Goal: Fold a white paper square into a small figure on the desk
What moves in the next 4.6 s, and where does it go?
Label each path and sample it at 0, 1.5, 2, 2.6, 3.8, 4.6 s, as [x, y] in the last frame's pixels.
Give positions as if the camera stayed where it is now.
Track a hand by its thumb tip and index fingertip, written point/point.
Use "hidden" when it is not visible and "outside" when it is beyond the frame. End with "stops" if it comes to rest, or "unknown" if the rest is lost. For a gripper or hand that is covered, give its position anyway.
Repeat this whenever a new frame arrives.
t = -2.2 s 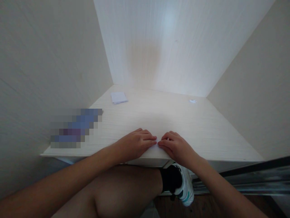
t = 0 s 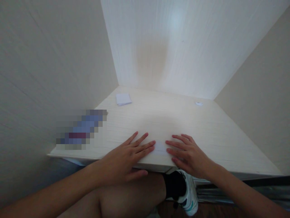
small folded white paper: [159, 147] [157, 153] [157, 155] [154, 153] [163, 132] [158, 154]
left hand: [146, 174]/[158, 148] [142, 170]/[157, 157] [151, 167]/[157, 151] [156, 160]/[160, 154] [164, 137]/[164, 135] [154, 159]/[157, 157]
right hand: [174, 161]/[166, 153] [162, 170]/[159, 156] [159, 167]/[160, 155] [162, 162]/[157, 158] [167, 137]/[168, 133] [164, 158]/[160, 156]

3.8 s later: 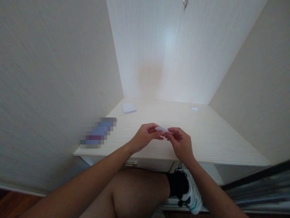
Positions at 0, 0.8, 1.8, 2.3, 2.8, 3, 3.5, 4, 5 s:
small folded white paper: [163, 130] [160, 149] [160, 149] [160, 148] stops
left hand: [164, 133]/[164, 132] [157, 153]/[160, 153] [155, 149]/[161, 151] [155, 149]/[160, 151] [154, 150]/[160, 150] [154, 151]/[160, 150] [152, 152]/[160, 150] [153, 155]/[161, 150] [147, 160]/[154, 152]
right hand: [167, 133]/[167, 131] [166, 153]/[162, 151] [164, 150]/[161, 151] [165, 152]/[163, 152] [165, 151]/[163, 153] [165, 152]/[163, 153] [167, 153]/[161, 151] [166, 158]/[159, 150] [166, 162]/[161, 151]

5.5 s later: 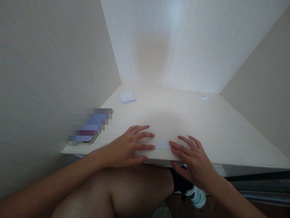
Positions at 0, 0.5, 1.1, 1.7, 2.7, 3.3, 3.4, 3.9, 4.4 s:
small folded white paper: [162, 145] [164, 146] [161, 145] [161, 144] [163, 138] [161, 122] [161, 121] [156, 117] [159, 118]
left hand: [145, 158]/[155, 150] [145, 158]/[155, 150] [146, 160]/[156, 150] [150, 159]/[155, 146] [159, 141]/[159, 143] [161, 124]/[158, 118] [161, 123]/[160, 118] [157, 120]/[159, 117] [157, 121]/[159, 121]
right hand: [175, 164]/[170, 150] [177, 165]/[174, 147] [163, 165]/[164, 145] [165, 162]/[166, 145] [165, 142]/[167, 143] [164, 127]/[164, 128] [164, 127]/[163, 127] [160, 125]/[157, 125] [161, 122]/[160, 120]

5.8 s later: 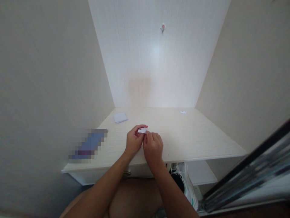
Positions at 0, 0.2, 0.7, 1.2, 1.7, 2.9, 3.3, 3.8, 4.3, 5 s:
small folded white paper: [142, 130] [146, 130] [147, 131] [148, 132] [146, 138] [145, 135] [146, 136] [146, 136] [143, 137] [144, 140]
left hand: [144, 133]/[147, 127] [146, 131]/[147, 127] [145, 132]/[146, 129] [146, 134]/[148, 132] [143, 137]/[147, 135] [144, 140]/[147, 133] [143, 141]/[147, 133] [141, 141]/[146, 135] [141, 141]/[143, 141] [142, 143]/[144, 140]
right hand: [147, 135]/[145, 133] [150, 134]/[148, 130] [151, 134]/[148, 130] [151, 134]/[148, 129] [149, 136]/[146, 134] [147, 140]/[145, 136] [147, 140]/[145, 137] [149, 143]/[146, 141] [147, 141]/[143, 139] [148, 141]/[144, 141]

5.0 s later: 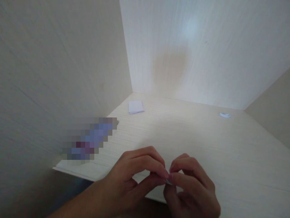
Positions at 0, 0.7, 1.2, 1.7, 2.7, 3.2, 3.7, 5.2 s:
small folded white paper: [168, 177] [165, 197] [170, 198] [168, 185] [165, 166] [165, 171] [166, 179] [166, 194]
left hand: [163, 180]/[170, 183] [161, 191]/[161, 206] [158, 216]/outside unknown
right hand: [174, 177]/[169, 185] [169, 187]/[169, 204] [173, 179]/[176, 200] unknown

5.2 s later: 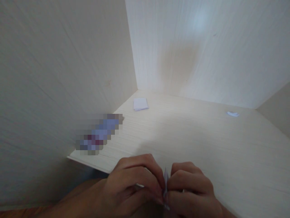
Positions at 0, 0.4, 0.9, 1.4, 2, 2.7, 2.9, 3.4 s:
small folded white paper: [166, 187] [166, 184] [168, 176] [162, 165] [164, 157] [164, 151] [166, 154] [175, 152]
left hand: [161, 194]/[163, 202] [161, 198]/[171, 196] [155, 179]/[171, 180] [156, 164]/[164, 163] [158, 160]/[166, 161] [157, 151]/[168, 149] [156, 157]/[169, 155] [175, 159]/[177, 160]
right hand: [169, 195]/[170, 212] [167, 193]/[166, 204] [168, 182]/[171, 190] [166, 167]/[163, 164] [169, 162]/[164, 165] [167, 143]/[165, 143] [167, 144]/[166, 146] [174, 147]/[174, 142]

